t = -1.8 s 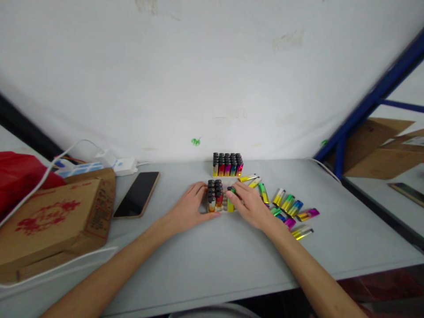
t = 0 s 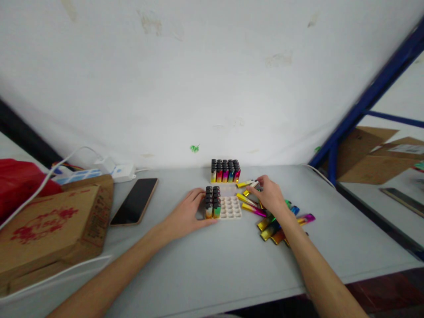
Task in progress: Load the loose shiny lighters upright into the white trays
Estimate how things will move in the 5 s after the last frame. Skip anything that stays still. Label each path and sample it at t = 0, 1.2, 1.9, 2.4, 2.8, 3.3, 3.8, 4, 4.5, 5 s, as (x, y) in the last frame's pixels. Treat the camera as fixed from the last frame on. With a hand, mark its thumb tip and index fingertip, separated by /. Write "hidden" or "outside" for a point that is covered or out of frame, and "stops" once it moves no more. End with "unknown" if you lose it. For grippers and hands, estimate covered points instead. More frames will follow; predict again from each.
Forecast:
silver and gold lighter: (250, 188) hidden (242, 191) (242, 194) (241, 193) (228, 194) (223, 196) stops
green and gold lighter: (261, 198) (261, 198) (261, 198) (261, 198) (261, 198) (261, 198) (261, 198) (261, 196) (259, 193) (252, 181)

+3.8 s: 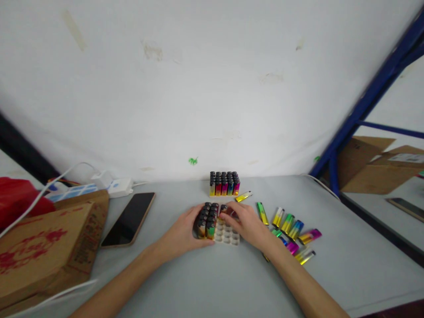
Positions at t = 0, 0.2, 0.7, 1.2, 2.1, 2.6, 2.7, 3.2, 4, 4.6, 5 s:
green and gold lighter: (262, 213) (262, 210) (261, 206) (252, 195) (245, 206) (241, 212) (242, 212) (241, 212) (237, 212) (227, 216) (223, 216)
right hand: (222, 213)/(224, 215) (246, 195)/(244, 200) (257, 204)/(259, 201) (250, 190)/(247, 189) (242, 190)/(247, 215) (236, 196)/(243, 221) (236, 197)/(243, 221) (236, 196)/(243, 222) (237, 197)/(230, 213) (228, 213)/(231, 215) (222, 217)/(225, 218)

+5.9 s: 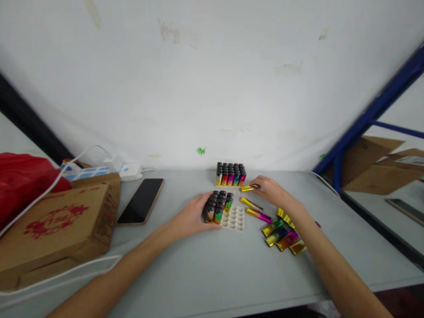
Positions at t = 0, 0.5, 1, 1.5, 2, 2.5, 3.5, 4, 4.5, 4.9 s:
silver and gold lighter: (249, 188) (255, 182) (247, 192) (245, 199) (245, 200) (245, 200) (240, 209) (231, 208) stops
right hand: (254, 190)/(249, 190) (255, 174)/(251, 177) (240, 188)/(244, 205) (233, 195)/(243, 210) (234, 196)/(243, 209) (233, 195)/(243, 209) (234, 203)/(241, 211) (226, 208)/(234, 212) (260, 190)/(260, 193) (261, 216)/(263, 213)

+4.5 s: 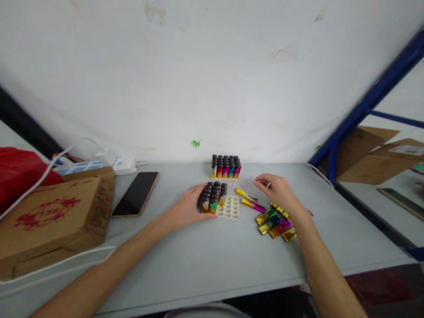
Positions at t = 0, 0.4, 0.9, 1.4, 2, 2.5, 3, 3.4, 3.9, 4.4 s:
magenta and gold lighter: (253, 205) (253, 205) (253, 198) (249, 188) (245, 194) (241, 196) (237, 193) (225, 202) stops
right hand: (254, 181)/(254, 185) (255, 206)/(257, 204) (256, 199)/(256, 198) (250, 178)/(247, 184) (232, 190)/(245, 201) (232, 196)/(241, 205) (233, 189)/(233, 195) (227, 198)/(229, 203) (224, 203)/(226, 205) (235, 193)/(240, 201)

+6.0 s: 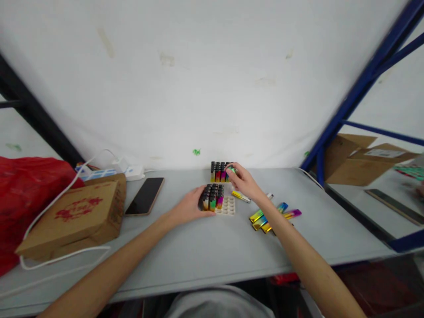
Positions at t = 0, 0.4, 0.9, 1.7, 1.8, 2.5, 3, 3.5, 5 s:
green and gold lighter: (242, 176) (235, 187) (237, 187) (227, 194) (228, 195) (219, 203) (217, 206) stops
silver and gold lighter: (240, 196) (240, 196) (240, 196) (240, 196) (240, 196) (240, 196) (240, 196) (240, 196) (241, 184)

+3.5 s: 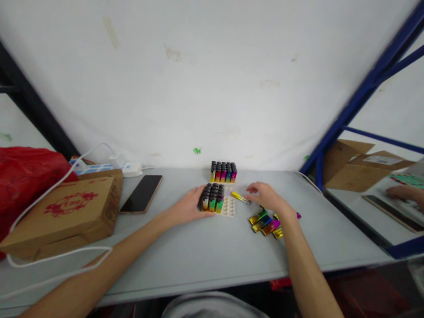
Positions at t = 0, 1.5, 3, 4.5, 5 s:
silver and gold lighter: (240, 198) (242, 185) (235, 192) (226, 194) (226, 194)
silver and gold lighter: (268, 202) (268, 202) (268, 202) (268, 202) (251, 192)
green and gold lighter: (258, 217) (258, 217) (258, 217) (258, 217) (242, 206)
blue and gold lighter: (262, 223) (262, 223) (262, 223) (262, 223) (245, 210)
magenta and gold lighter: (270, 227) (270, 227) (270, 227) (270, 227) (251, 215)
right hand: (245, 194)/(247, 191) (238, 179)/(236, 180) (232, 182)/(232, 191) (269, 210)/(266, 189) (250, 205)/(248, 191)

